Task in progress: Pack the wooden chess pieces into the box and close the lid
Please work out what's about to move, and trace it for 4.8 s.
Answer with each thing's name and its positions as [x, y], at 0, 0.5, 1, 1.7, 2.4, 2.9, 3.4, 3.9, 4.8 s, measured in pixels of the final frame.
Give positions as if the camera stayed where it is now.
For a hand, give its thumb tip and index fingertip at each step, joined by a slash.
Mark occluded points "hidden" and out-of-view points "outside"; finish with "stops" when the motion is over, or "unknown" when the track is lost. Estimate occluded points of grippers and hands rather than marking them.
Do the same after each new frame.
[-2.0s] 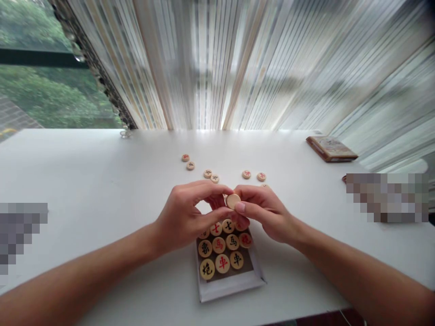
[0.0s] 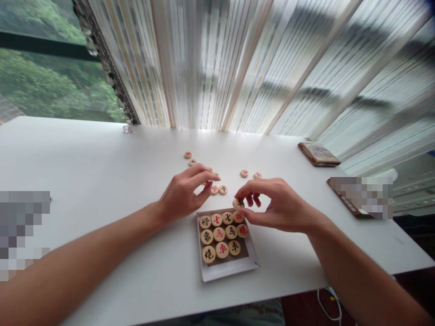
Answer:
wooden chess piece with black 車 character: [239, 204] [246, 242] [240, 248] [235, 247] stops
right hand: [237, 210]/[238, 205] [253, 247]/[245, 243] [245, 253]/[238, 253] [240, 253]/[239, 256] [240, 250]/[242, 259] [240, 251]/[243, 259] [249, 234]/[243, 231] [247, 233]/[244, 233] [249, 235]/[246, 234]

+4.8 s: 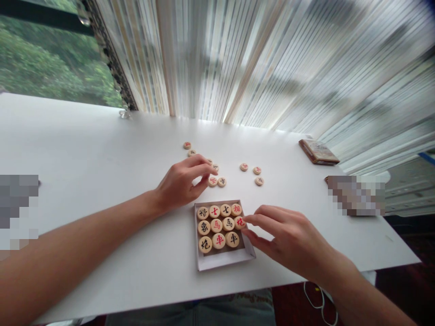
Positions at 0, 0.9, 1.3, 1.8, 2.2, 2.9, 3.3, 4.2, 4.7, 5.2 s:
wooden chess piece with red 兵 character: [257, 169] [257, 169] [257, 169] [258, 169] [257, 168] [240, 181] [237, 184] [238, 177] [239, 175] [240, 183]
left hand: [208, 174]/[216, 176] [197, 158]/[203, 158] [198, 160]/[204, 162] [198, 160]/[203, 162] [198, 160]/[203, 161] [228, 182]/[225, 191] [237, 187]/[235, 193] [239, 186]/[238, 184] [240, 189]/[239, 177] [239, 198]/[245, 190]
right hand: [246, 227]/[243, 227] [258, 159]/[257, 158] [257, 163]/[254, 163] [259, 167]/[253, 165] [255, 172]/[253, 170] [233, 192]/[234, 184] [230, 197]/[228, 185] [236, 186]/[234, 180] [235, 187]/[234, 176] [232, 196]/[236, 188]

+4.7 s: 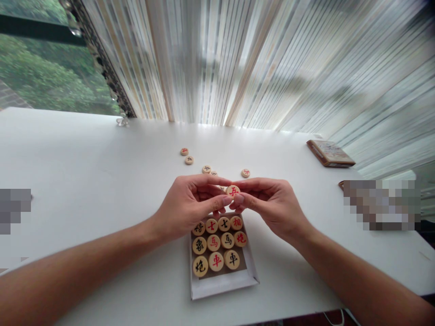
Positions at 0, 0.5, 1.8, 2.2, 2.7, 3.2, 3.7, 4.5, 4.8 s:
wooden chess piece with red 兵 character: [233, 192] [235, 201] [235, 203] [234, 196] [233, 194] [234, 197] [235, 206] stops
left hand: [238, 203]/[238, 188] [238, 213]/[244, 204] [238, 213]/[238, 202] [232, 206]/[233, 194] [235, 203]/[236, 189] [235, 211]/[239, 187] [237, 215]/[246, 207] [239, 216]/[240, 200] [238, 216]/[239, 198]
right hand: [232, 201]/[231, 187] [229, 212]/[235, 202] [228, 215]/[228, 205] [234, 203]/[226, 189] [231, 204]/[229, 190] [234, 201]/[230, 208] [225, 217]/[236, 217] [228, 213]/[236, 217] [230, 214]/[235, 215]

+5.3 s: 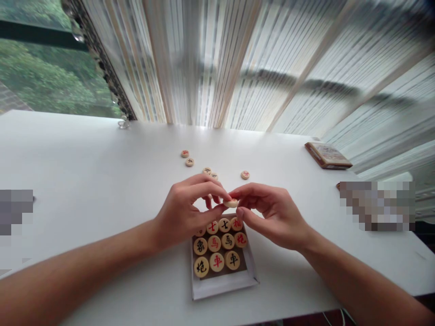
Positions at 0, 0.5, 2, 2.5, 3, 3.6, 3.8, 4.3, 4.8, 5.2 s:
wooden chess piece with red 兵 character: [231, 203] [233, 212] [245, 260] stops
wooden chess piece with red 兵 character: [245, 175] [245, 175] [245, 175] [245, 175] [245, 175] [245, 175] [243, 177] [242, 187] [229, 198] [228, 199]
left hand: [228, 205]/[231, 204] [229, 216]/[234, 218] [210, 192]/[224, 195] [210, 194]/[224, 196] [210, 193]/[224, 195] [192, 167]/[201, 165] [192, 170]/[202, 170] [214, 185]/[220, 185] [228, 201]/[228, 200] [229, 201]/[229, 202]
right hand: [233, 210]/[225, 201] [233, 222]/[232, 217] [252, 267]/[248, 263] [247, 266]/[245, 276] [251, 264]/[248, 278] [250, 172]/[250, 166] [241, 177]/[242, 176] [236, 192]/[238, 186] [227, 215]/[230, 198] [226, 214]/[228, 199]

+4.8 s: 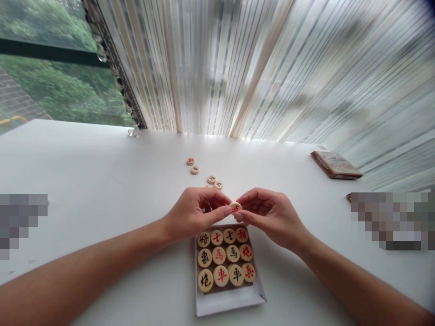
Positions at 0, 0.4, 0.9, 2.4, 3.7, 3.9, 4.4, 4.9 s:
left hand: [235, 211]/[234, 209] [236, 211]/[235, 212] [237, 212]/[237, 209] [238, 220]/[239, 207] [237, 223]/[244, 211] [240, 224]/[242, 213] [236, 217]/[236, 205] [237, 214]/[234, 202]
right hand: [234, 226]/[237, 208] [233, 224]/[234, 209] [234, 215]/[237, 209] [232, 225]/[235, 206] [233, 228]/[239, 212] [233, 225]/[236, 214] [236, 222]/[233, 206] [235, 218]/[232, 202]

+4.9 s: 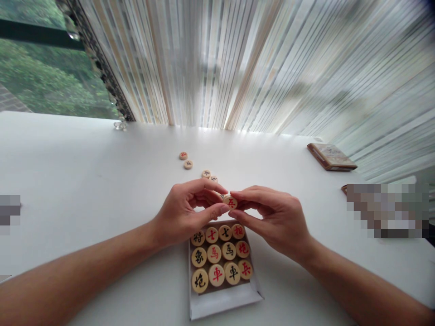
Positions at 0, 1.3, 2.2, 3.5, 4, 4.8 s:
wooden chess piece with red 兵 character: [231, 203] [234, 210] [234, 212] [230, 211] [231, 209] [244, 222]
left hand: [231, 210]/[229, 198] [234, 219]/[242, 210] [233, 219]/[239, 209] [225, 210]/[231, 213] [221, 204]/[229, 204] [210, 197]/[219, 193]
right hand: [230, 215]/[227, 198] [222, 219]/[232, 221] [222, 222]/[230, 219] [227, 218]/[225, 208] [230, 217]/[230, 208] [244, 230]/[244, 221]

